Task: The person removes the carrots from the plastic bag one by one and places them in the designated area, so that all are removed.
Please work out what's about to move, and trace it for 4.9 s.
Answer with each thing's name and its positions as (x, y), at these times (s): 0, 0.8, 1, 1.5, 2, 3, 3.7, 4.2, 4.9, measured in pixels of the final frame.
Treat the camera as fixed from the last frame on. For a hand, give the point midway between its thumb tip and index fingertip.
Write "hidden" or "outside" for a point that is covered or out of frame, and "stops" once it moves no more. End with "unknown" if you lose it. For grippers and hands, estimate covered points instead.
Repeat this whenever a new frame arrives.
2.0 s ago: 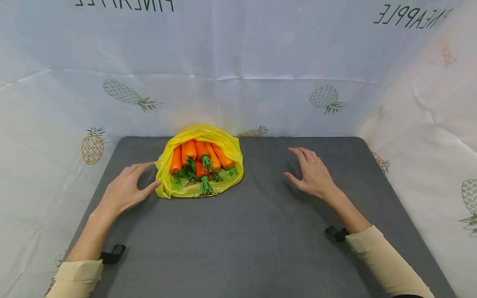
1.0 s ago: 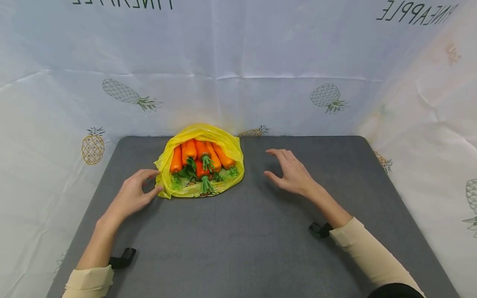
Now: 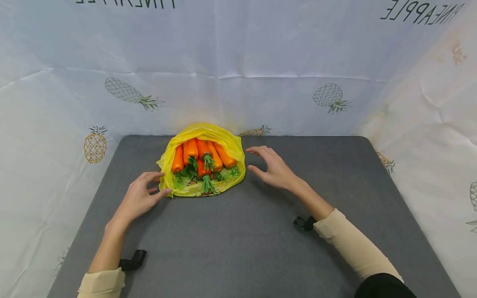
orange carrot: (224, 156) (224, 156) (224, 156) (224, 156) (223, 155) (224, 155) (224, 153) (228, 155) (240, 150)
right hand: (247, 160) (229, 159) (227, 160) (226, 159) (224, 158) (222, 157) (227, 156) (232, 159) (244, 154)

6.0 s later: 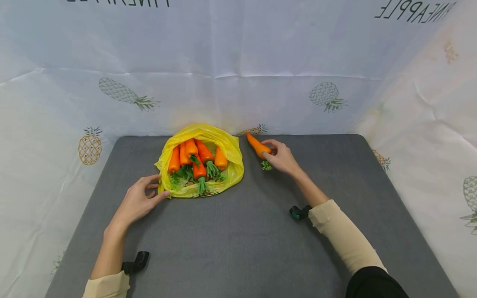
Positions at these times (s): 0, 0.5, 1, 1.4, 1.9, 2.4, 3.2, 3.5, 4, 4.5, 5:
right hand: (262, 149) (255, 152) (254, 153) (256, 150) (253, 147) (248, 147) (234, 149) (227, 151) (220, 156) (218, 158) (215, 160)

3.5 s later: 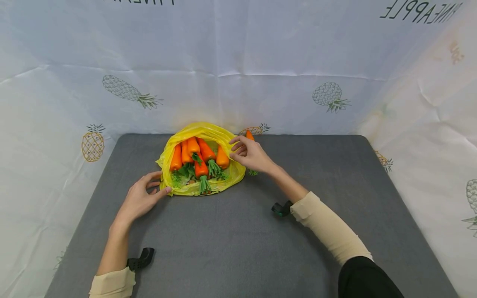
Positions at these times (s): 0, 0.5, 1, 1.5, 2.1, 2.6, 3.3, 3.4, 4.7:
orange carrot: (222, 157) (222, 157) (222, 157) (222, 156) (221, 157) (222, 156) (221, 152) (221, 152) (239, 154)
right hand: (229, 150) (222, 155) (220, 157) (217, 158) (214, 158) (214, 159) (216, 155) (216, 155) (237, 160)

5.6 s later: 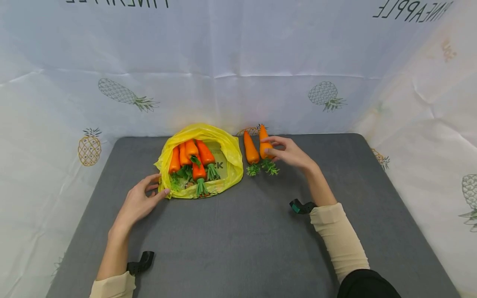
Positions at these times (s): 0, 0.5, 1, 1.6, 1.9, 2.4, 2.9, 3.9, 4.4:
right hand: (263, 146) (264, 149) (264, 150) (262, 151) (263, 151) (265, 144) (255, 141) (214, 150) (210, 154)

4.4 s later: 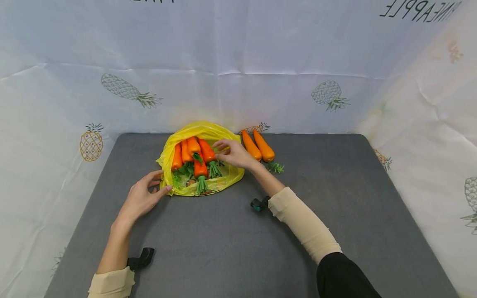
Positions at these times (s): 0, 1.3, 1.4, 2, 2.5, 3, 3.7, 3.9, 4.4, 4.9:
red-orange carrot: (207, 151) (208, 152) (209, 153) (212, 151) (212, 150) (211, 152) (218, 152) (225, 150) (247, 141) (263, 140)
right hand: (213, 152) (202, 159) (202, 159) (207, 156) (209, 155) (209, 160) (217, 160) (223, 157) (248, 148) (264, 146)

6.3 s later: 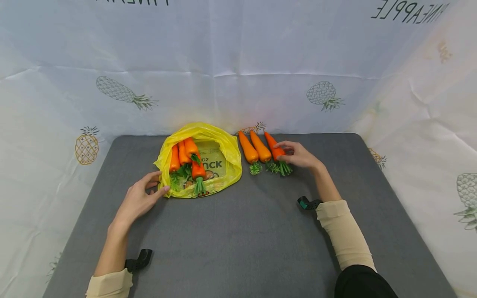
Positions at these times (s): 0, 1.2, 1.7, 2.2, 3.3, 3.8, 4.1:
right hand: (276, 153) (278, 145) (273, 141) (256, 139) (224, 139) (213, 139) (204, 142)

